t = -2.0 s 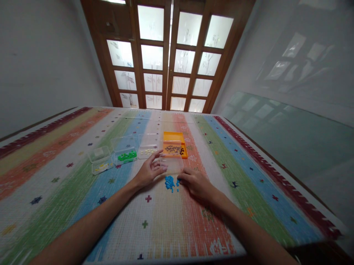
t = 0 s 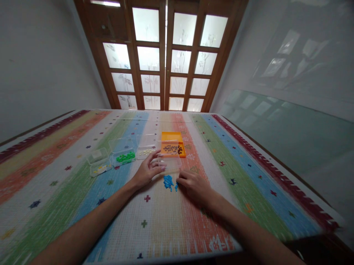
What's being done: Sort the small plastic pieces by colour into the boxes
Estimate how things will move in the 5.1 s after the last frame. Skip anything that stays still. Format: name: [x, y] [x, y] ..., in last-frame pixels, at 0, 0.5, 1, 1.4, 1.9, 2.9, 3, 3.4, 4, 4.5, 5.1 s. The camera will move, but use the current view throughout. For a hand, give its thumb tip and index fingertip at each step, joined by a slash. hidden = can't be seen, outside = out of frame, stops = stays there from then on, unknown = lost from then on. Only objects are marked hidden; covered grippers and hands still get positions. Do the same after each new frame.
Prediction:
small blue plastic pieces: hidden hidden [180, 169] [171, 162] [171, 160] hidden hidden hidden hidden hidden [172, 159]
right hand: [179, 182]/[177, 186] [179, 182]/[178, 186] [183, 169]/[179, 170] [175, 161]/[169, 161] [176, 160]/[169, 158] [174, 166]/[168, 163] [174, 166]/[170, 166] [171, 167]/[165, 165] [170, 175]/[165, 166] [169, 176]/[168, 167] [172, 183]/[167, 179]

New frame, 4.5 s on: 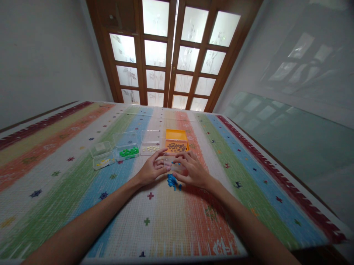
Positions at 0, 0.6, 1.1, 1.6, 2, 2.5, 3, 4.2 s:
small blue plastic pieces: hidden hidden hidden [175, 176] [174, 176] [174, 177] [175, 177] [172, 160]
right hand: [173, 174]/[173, 165] [176, 182]/[171, 178] [178, 179]/[174, 179] [178, 178]/[175, 178] [178, 179]/[173, 179] [176, 179]/[174, 180] [177, 178]/[176, 179] [173, 162]/[172, 161]

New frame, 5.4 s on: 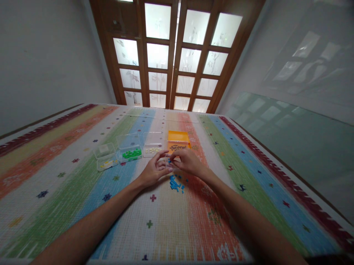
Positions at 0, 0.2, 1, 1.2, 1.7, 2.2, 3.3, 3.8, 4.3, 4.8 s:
right hand: [172, 162]/[169, 162] [170, 163]/[167, 163] [173, 159]/[170, 159] [180, 160]/[176, 161] [179, 177]/[178, 178] [181, 177]/[179, 180] [179, 163]/[178, 165] [186, 161]/[183, 162] [185, 163]/[182, 163] [186, 167]/[182, 168]

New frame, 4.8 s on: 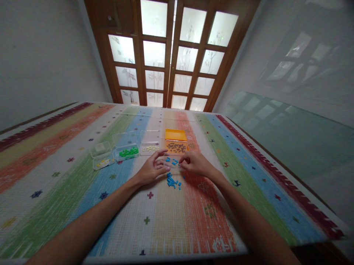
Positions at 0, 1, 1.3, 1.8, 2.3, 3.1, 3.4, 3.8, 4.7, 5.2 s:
right hand: [183, 164]/[179, 166] [186, 158]/[181, 159] [186, 161]/[180, 161] [188, 164]/[183, 163] [186, 179]/[182, 180] [180, 167]/[180, 169] [179, 166]/[178, 168] [182, 172]/[181, 174] [184, 164]/[182, 164] [185, 165]/[181, 164]

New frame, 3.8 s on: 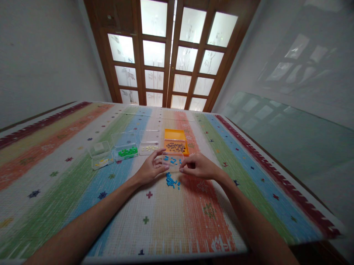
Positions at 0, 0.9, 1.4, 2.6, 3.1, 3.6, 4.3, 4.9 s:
right hand: [181, 171]/[180, 174] [183, 164]/[181, 164] [184, 164]/[180, 164] [178, 183]/[175, 187] [177, 183]/[174, 186] [179, 185]/[176, 187] [180, 184]/[175, 187] [177, 188]/[174, 190]

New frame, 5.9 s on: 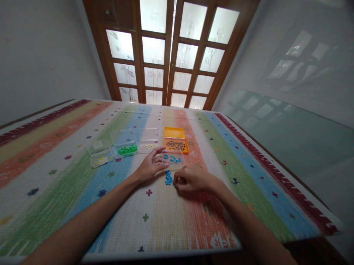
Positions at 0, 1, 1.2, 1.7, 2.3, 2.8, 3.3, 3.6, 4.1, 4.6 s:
small blue plastic pieces: [175, 185] [175, 185] [174, 185] [176, 179] [178, 171] [178, 159] [178, 159] [179, 159] hidden hidden
right hand: [180, 186]/[176, 187] [181, 187]/[176, 186] [180, 187]/[174, 187] [179, 188]/[175, 188] [180, 173]/[178, 170] [180, 159]/[178, 158] [181, 160]/[177, 159] [183, 157]/[179, 159] [182, 180]/[177, 181] [184, 184]/[180, 185]

